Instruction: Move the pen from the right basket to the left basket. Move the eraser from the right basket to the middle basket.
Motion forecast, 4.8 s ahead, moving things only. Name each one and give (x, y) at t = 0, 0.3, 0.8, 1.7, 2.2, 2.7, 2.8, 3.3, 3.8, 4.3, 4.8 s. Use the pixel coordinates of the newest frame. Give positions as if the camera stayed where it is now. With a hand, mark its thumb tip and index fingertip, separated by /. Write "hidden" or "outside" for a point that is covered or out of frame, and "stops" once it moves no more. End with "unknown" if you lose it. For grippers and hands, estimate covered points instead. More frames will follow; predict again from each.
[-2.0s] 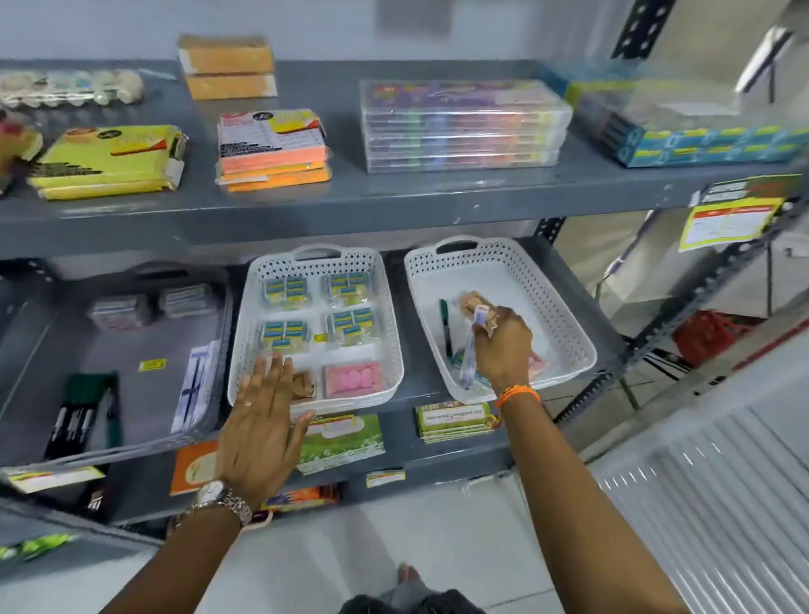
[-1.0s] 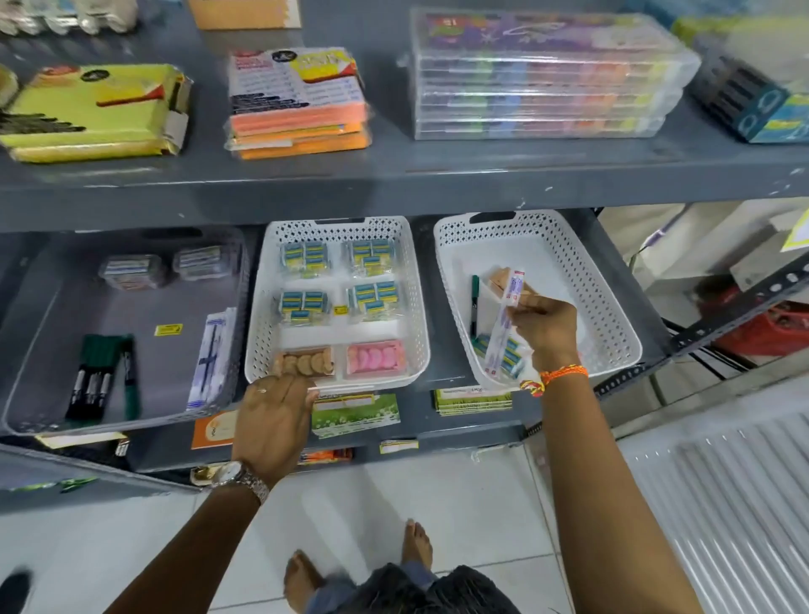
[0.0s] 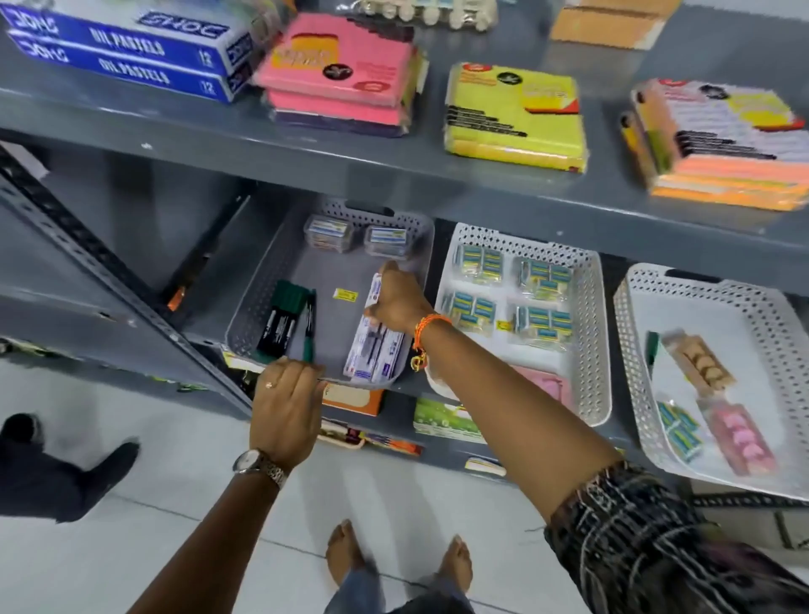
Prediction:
green and black marker pen: (651, 351) (651, 351) (651, 351) (643, 358) (678, 340) (604, 303) (547, 290) (327, 300) (304, 318) (300, 324) (300, 324)
left hand: (313, 379)/(316, 377) (310, 381)/(316, 379) (344, 385)/(339, 375) (386, 381)/(389, 361) (388, 380)/(388, 362) (389, 383)/(377, 357) (370, 387)/(352, 354) (296, 394)/(278, 366) (289, 401)/(280, 360) (304, 398)/(292, 359) (370, 383)/(359, 344)
right hand: (368, 311)/(386, 278) (368, 318)/(380, 282) (457, 286)/(470, 264) (651, 373)/(651, 375) (677, 347)/(688, 343) (597, 309)/(628, 271) (550, 298)/(585, 252) (313, 318)/(335, 270) (289, 334)/(310, 287) (337, 304)/(354, 269) (499, 308)/(501, 290)

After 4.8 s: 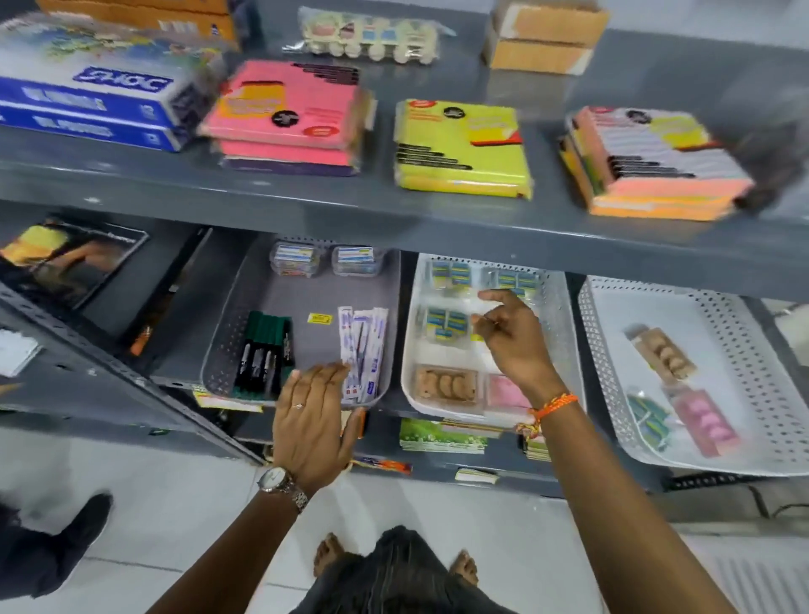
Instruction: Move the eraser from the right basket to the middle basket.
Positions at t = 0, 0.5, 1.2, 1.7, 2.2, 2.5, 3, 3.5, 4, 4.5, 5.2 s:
clear box of blue-green erasers: (648, 420) (648, 420) (653, 411) (678, 379) (494, 319) (446, 321) stops
brown biscuit-shaped eraser pack: (665, 354) (665, 354) (665, 354) (665, 354) (665, 354) (665, 354) (665, 354) (659, 350) (663, 336) (548, 331) (452, 379)
left hand: (356, 408)/(341, 369) (394, 414)/(378, 387) (373, 407)/(371, 396) (377, 405)/(370, 399) (378, 404)/(374, 400) (374, 409)/(379, 396) (376, 406)/(369, 402) (383, 404)/(371, 405) stops
right hand: (477, 321)/(477, 304) (644, 400)/(660, 391) (659, 434)/(669, 414) (659, 401)/(697, 366) (498, 345)/(499, 304) (459, 342)/(454, 305) (514, 321)/(526, 284) (655, 371)/(680, 363) (658, 363)/(680, 335) (555, 368)/(555, 328) (481, 395)/(473, 347)

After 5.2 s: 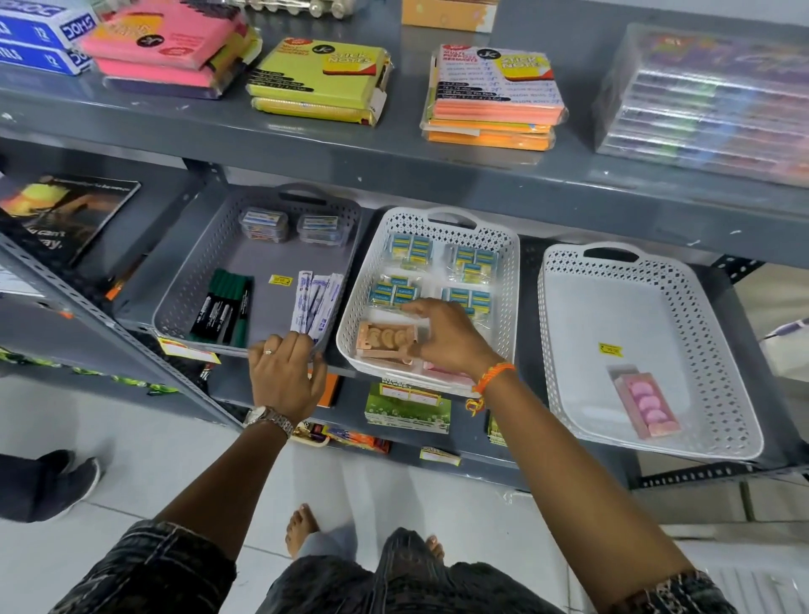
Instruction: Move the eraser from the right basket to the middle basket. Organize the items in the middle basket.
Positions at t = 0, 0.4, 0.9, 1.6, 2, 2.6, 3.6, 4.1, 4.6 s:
pink biscuit-shaped eraser pack: (646, 405) (643, 403) (640, 401) (551, 317) (459, 351) (447, 352) (458, 352) stops
left hand: (315, 356)/(305, 357) (316, 356)/(304, 356) (318, 355)/(304, 355) (318, 359)/(304, 357) (317, 358)/(307, 359) (378, 323)/(366, 294) (392, 353)/(406, 313) (396, 323)/(407, 278) (394, 315)/(411, 272)
right hand: (407, 353)/(407, 309) (566, 346)/(598, 323) (622, 384)/(649, 394) (533, 344)/(547, 300) (465, 371)/(460, 330) (450, 382)/(446, 339) (452, 360)/(453, 315) (464, 341)/(462, 296) (468, 338)/(464, 295)

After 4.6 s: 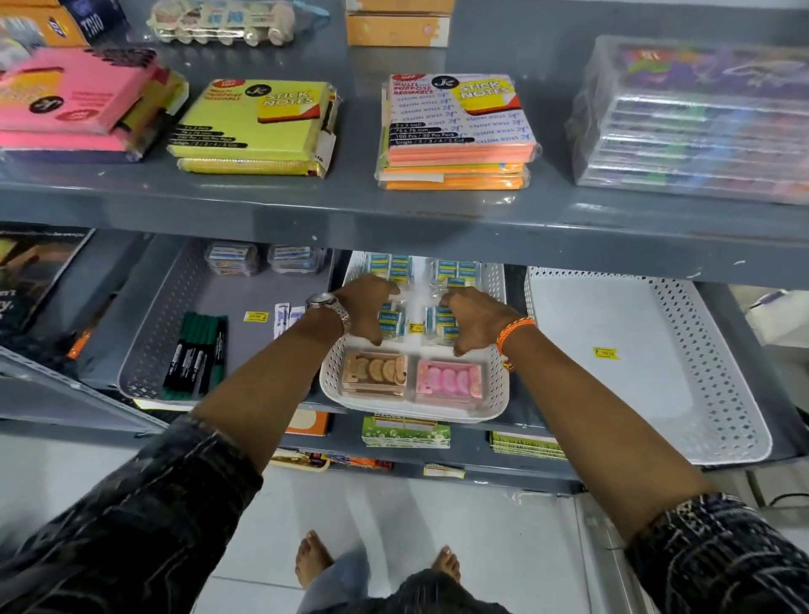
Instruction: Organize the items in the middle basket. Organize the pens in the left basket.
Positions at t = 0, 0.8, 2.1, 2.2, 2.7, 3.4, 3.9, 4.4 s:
pen in white wrapper: (281, 322) (281, 322) (281, 322) (281, 322) (264, 353) (240, 351) (227, 351) (172, 351)
left hand: (379, 343)/(392, 294) (366, 392)/(391, 360) (288, 363)/(277, 336) (274, 354)/(259, 341) (268, 366)/(266, 349) (273, 375)/(264, 351) (268, 377)/(268, 340) (145, 351)/(145, 317)
right hand: (459, 359)/(450, 312) (456, 357)/(457, 315) (390, 333)/(388, 306) (355, 305)/(346, 294) (296, 294)/(291, 297) (291, 327)/(284, 302) (292, 329)/(282, 308) (238, 330)/(237, 305)

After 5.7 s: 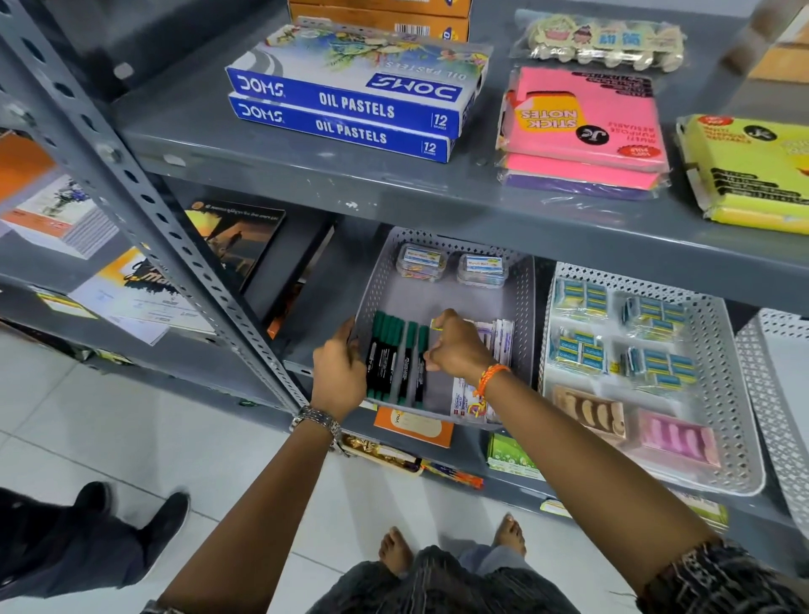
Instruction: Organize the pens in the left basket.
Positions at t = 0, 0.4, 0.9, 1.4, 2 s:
green and black marker pen: (407, 361) (404, 361) (402, 361) (405, 334) (404, 332)
green and black marker pen: (421, 363) (414, 363) (411, 363) (414, 337) (412, 335)
left hand: (346, 350)/(358, 318) (346, 348)/(357, 318) (347, 349)/(354, 317) (415, 396)/(401, 376) (412, 396)/(395, 372)
right hand: (429, 362)/(432, 331) (415, 362)/(438, 317) (415, 356)/(430, 324) (425, 335)/(415, 315) (421, 336)/(412, 321)

